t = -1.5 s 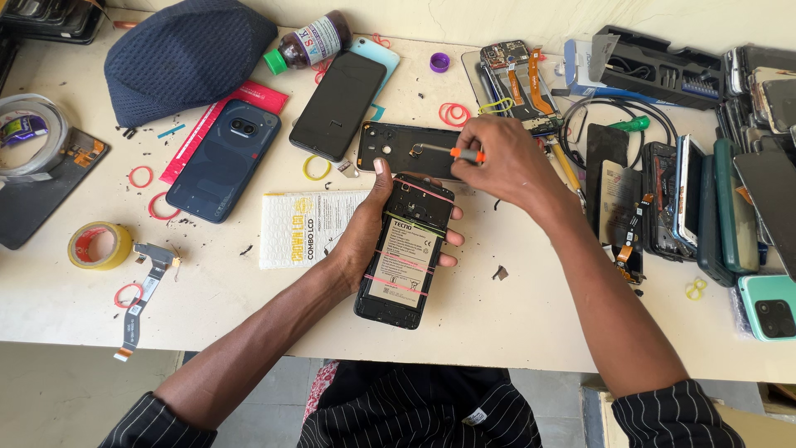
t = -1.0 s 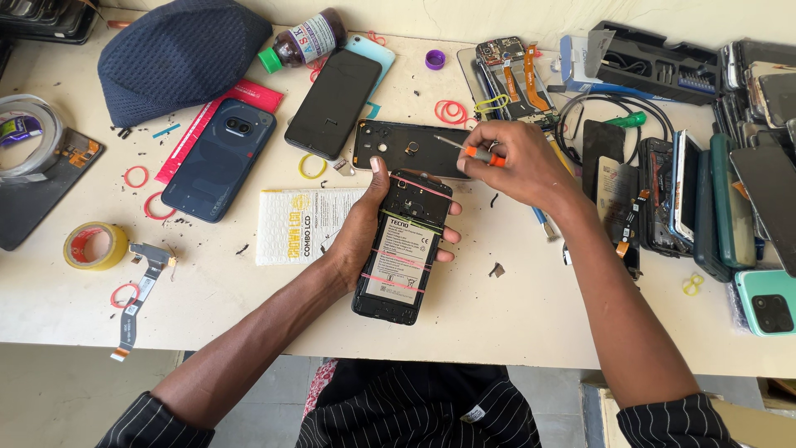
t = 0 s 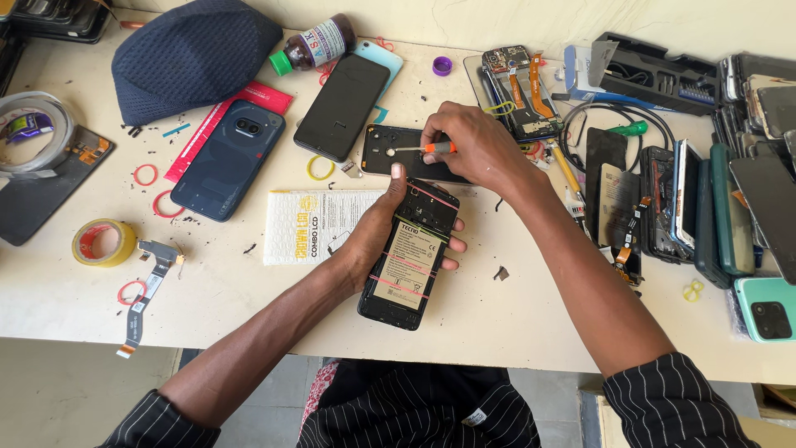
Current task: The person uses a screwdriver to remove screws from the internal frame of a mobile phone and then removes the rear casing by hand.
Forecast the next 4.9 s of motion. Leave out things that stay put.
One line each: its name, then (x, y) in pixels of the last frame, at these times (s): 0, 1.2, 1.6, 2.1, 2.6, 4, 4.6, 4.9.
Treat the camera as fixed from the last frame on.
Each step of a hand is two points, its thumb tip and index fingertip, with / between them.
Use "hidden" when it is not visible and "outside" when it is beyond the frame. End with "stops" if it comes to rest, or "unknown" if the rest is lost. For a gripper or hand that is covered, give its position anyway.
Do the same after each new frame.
black Tecno phone with exposed battery: (408, 255) (417, 246) (417, 243) (419, 243) (423, 244) (425, 243) (424, 239) (391, 213)
orange screwdriver: (430, 148) (449, 180) (455, 179) (460, 177) (468, 171) (460, 173) (469, 170) (493, 156)
pink rubber band: (433, 197) hidden (419, 178) (424, 180) (434, 183) (435, 183) (434, 178) (390, 149)
pink rubber band: (398, 286) (415, 276) (414, 275) (415, 277) (418, 277) (419, 277) (419, 272) (392, 238)
pink rubber band: (408, 265) (415, 272) (414, 272) (415, 273) (418, 274) (423, 256) (423, 249) (391, 215)
yellow rubber band: (423, 228) (424, 214) (428, 214) (434, 216) (437, 219) (439, 217) (438, 212) (391, 179)
left hand: (396, 167)/(447, 203) (396, 162)/(446, 186) (416, 201)/(436, 185) (421, 205)/(437, 190) (428, 201)/(440, 191) (426, 202)/(438, 195) (422, 198)/(442, 184) (381, 167)/(421, 152)
right hand: (438, 158)/(434, 148) (426, 204)/(429, 194) (431, 205)/(445, 200) (433, 207)/(452, 207) (438, 206)/(442, 173) (438, 212)/(436, 176) (440, 206)/(435, 169) (478, 167)/(470, 170)

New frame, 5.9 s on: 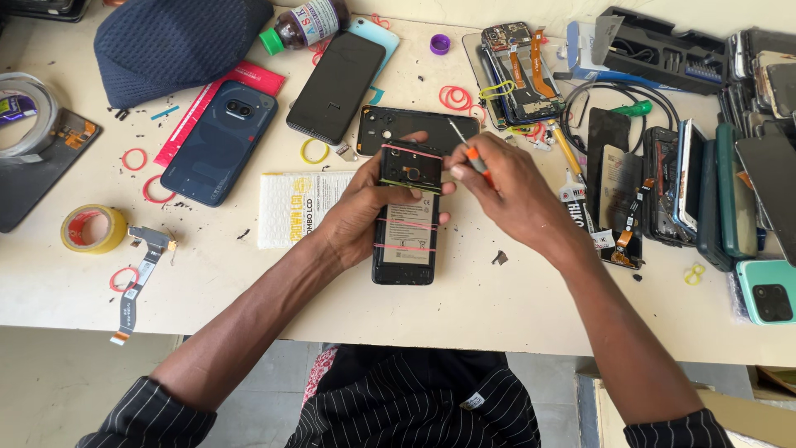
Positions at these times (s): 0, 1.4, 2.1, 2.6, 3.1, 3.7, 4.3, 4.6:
black Tecno phone with exposed battery: (408, 214) (422, 224) (421, 226) (419, 222) (419, 220) (421, 220) (408, 213) (409, 212)
orange screwdriver: (473, 156) (468, 183) (467, 180) (477, 150) (466, 155) (461, 156) (470, 168) (466, 170)
pink rubber band: (405, 248) (420, 258) (420, 258) (418, 256) (418, 254) (419, 254) (407, 248) (408, 248)
pink rubber band: (408, 224) (422, 235) (422, 235) (420, 231) (420, 231) (421, 231) (412, 221) (413, 222)
yellow rubber band: (412, 185) (425, 197) (423, 198) (432, 196) (435, 194) (437, 195) (410, 186) (410, 186)
left hand: (415, 205)/(424, 138) (437, 219)/(442, 148) (439, 218)/(444, 152) (425, 183)/(437, 145) (430, 188)/(435, 145) (433, 186)/(433, 140) (422, 177)/(419, 133) (422, 180)/(420, 135)
right hand: (449, 167)/(462, 168) (430, 195)/(424, 175) (431, 199)/(426, 179) (457, 174)/(447, 135) (459, 170)/(459, 133) (458, 171)/(459, 146) (468, 175)/(455, 166) (463, 178)/(449, 165)

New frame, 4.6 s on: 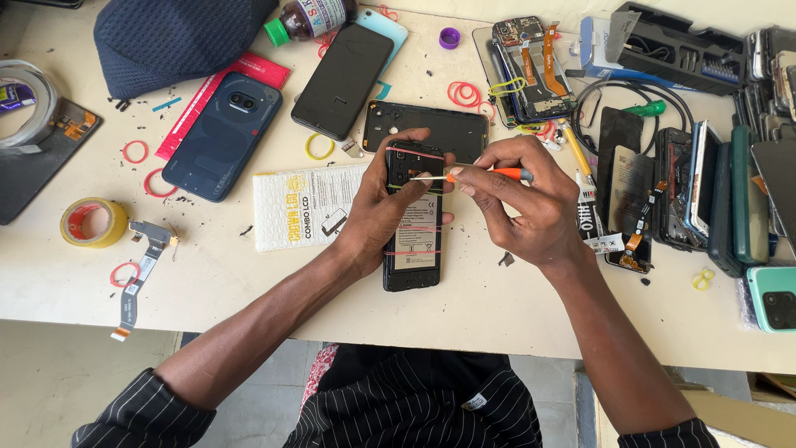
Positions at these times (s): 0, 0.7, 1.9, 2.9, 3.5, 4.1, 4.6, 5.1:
orange screwdriver: (475, 175) (476, 178) (473, 187) (473, 188) (465, 194) (449, 175) stops
yellow rubber band: (417, 189) (417, 191) (415, 191) (415, 191) (401, 190) stops
right hand: (471, 183)/(457, 170) (468, 188)/(461, 176) (474, 194)/(464, 186) (474, 198)/(462, 192) (481, 202)/(452, 190) (452, 177)/(438, 142) (454, 184)/(446, 138) (444, 169)/(443, 132)

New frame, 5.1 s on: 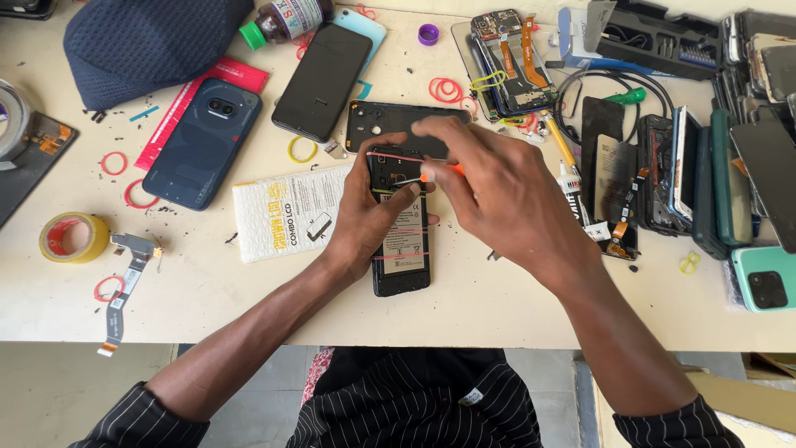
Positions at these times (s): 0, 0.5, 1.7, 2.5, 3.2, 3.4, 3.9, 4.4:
black Tecno phone with exposed battery: (399, 221) (400, 221) (407, 250) (408, 245) (403, 243) (403, 239) stops
orange screwdriver: (433, 175) (449, 163) hidden (436, 277) stops
dark phone back cover: (404, 128) (404, 128) (417, 124) (426, 125) (427, 165) (407, 152) stops
pink rubber band: (396, 156) (398, 157) (431, 190) (429, 183) (417, 175) (411, 173) (413, 169) (410, 159)
pink rubber band: (400, 256) (400, 257) (396, 283) (398, 277) (398, 273) (399, 272) (395, 267) (389, 269)
pink rubber band: (404, 231) (403, 231) (407, 261) (409, 257) (406, 250) (405, 248) stops
yellow rubber band: (386, 190) (403, 191) (428, 229) (430, 222) (425, 214) (427, 214) (406, 201) (410, 206)
left hand: (419, 189)/(406, 141) (419, 191)/(410, 142) (438, 218)/(446, 204) (435, 209)/(445, 202) (423, 199)/(439, 180) (422, 210)/(431, 175) (423, 214)/(425, 177) (428, 211)/(436, 177)
right hand: (427, 165)/(423, 128) (438, 160)/(444, 140) (449, 168)/(449, 97) (462, 131)/(460, 121) (480, 148)/(473, 126) (433, 178)/(417, 146) (431, 177)/(428, 150) (422, 162)/(448, 141)

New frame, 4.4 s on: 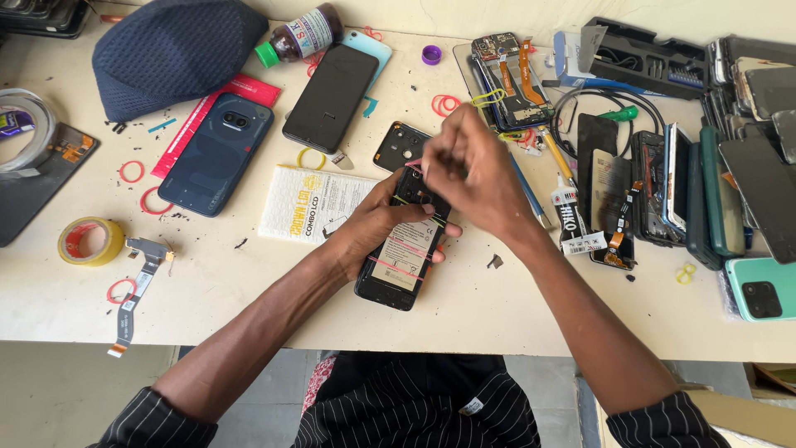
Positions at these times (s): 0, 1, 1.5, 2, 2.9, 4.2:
black Tecno phone with exposed battery: (403, 239) (420, 227) (409, 228) (413, 222) (424, 246) (417, 217)
pink rubber band: (396, 268) (467, 215) (419, 188) (427, 184) (466, 152) hidden
pink rubber band: (405, 248) (441, 220) (424, 219) (428, 224) (435, 233) (424, 198)
yellow rubber band: (415, 208) (399, 230) (404, 252) (408, 248) (410, 267) (421, 240)
left hand: (432, 212)/(440, 181) (341, 119)/(442, 125) (419, 231)/(439, 186) (429, 219)/(432, 181) (441, 242)/(473, 199) (438, 223)/(445, 173)
right hand: (427, 166)/(451, 146) (474, 206)/(451, 177) (439, 205)/(431, 154) (440, 191)/(462, 166) (525, 97)/(537, 96) (436, 208)/(440, 179)

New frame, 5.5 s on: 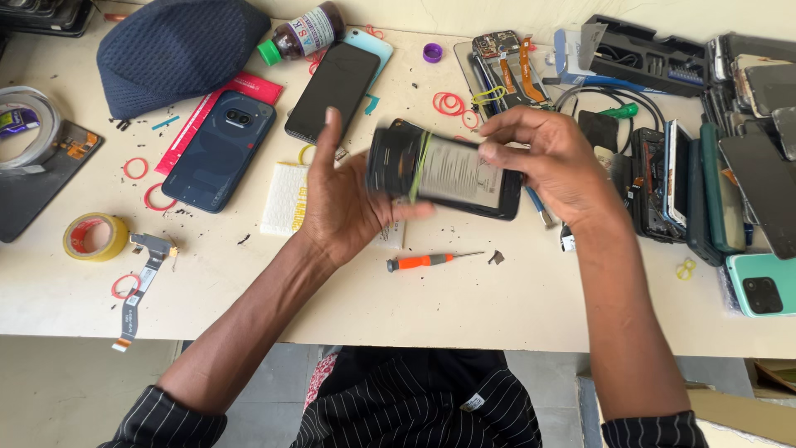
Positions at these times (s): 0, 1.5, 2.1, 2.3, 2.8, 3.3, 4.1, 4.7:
black Tecno phone with exposed battery: (445, 172) (417, 188) (438, 206) (443, 205) (428, 185) (430, 188) (416, 172) (393, 155)
yellow rubber band: (419, 165) (424, 162) (459, 182) (461, 183) (456, 142) (432, 163) (450, 152) (491, 99)
small round fingerprint sensor: hidden hidden hidden (468, 177) (447, 151) (439, 143) (426, 131) (403, 118)
left hand: (335, 116)/(425, 147) (430, 198)/(423, 147) (453, 215)/(467, 180) (452, 220)/(468, 183) (433, 195)/(447, 165) (436, 198)/(435, 142) (416, 174)/(432, 141) (397, 164)/(414, 120)
right hand: (484, 157)/(485, 137) (442, 184)/(451, 157) (480, 133)/(503, 94) (507, 114)/(527, 80) (521, 133)/(527, 121) (459, 185)/(448, 177) (510, 168)/(507, 191) (499, 90)/(500, 87)

